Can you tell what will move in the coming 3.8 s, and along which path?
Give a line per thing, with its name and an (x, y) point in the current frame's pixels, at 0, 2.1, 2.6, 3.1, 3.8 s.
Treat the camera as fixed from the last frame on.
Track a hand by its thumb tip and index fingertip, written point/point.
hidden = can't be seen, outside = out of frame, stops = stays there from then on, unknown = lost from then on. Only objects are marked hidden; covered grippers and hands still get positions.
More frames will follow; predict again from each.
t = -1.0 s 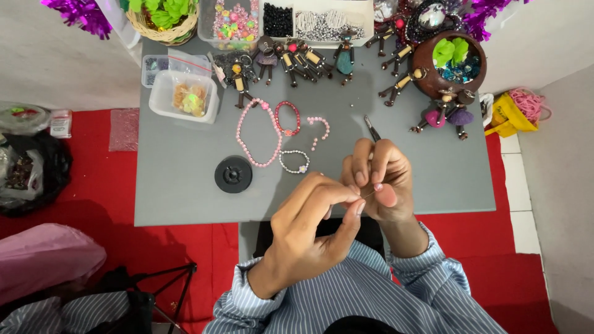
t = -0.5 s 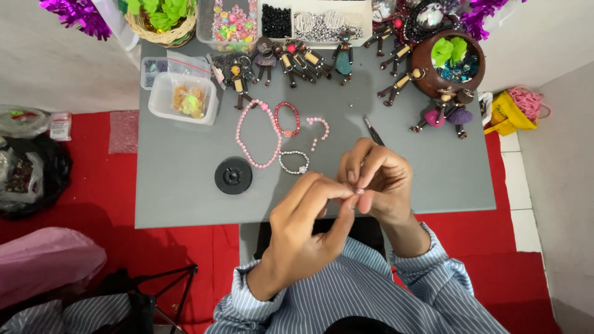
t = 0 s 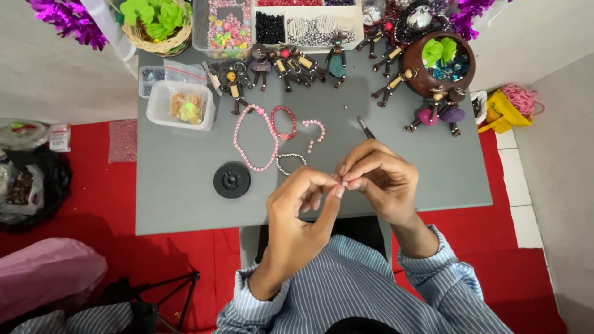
left hand: (337, 186)/(338, 191) (299, 115)/(308, 98) (323, 133)/(325, 114) (300, 124)/(302, 122) (259, 127)/(261, 130)

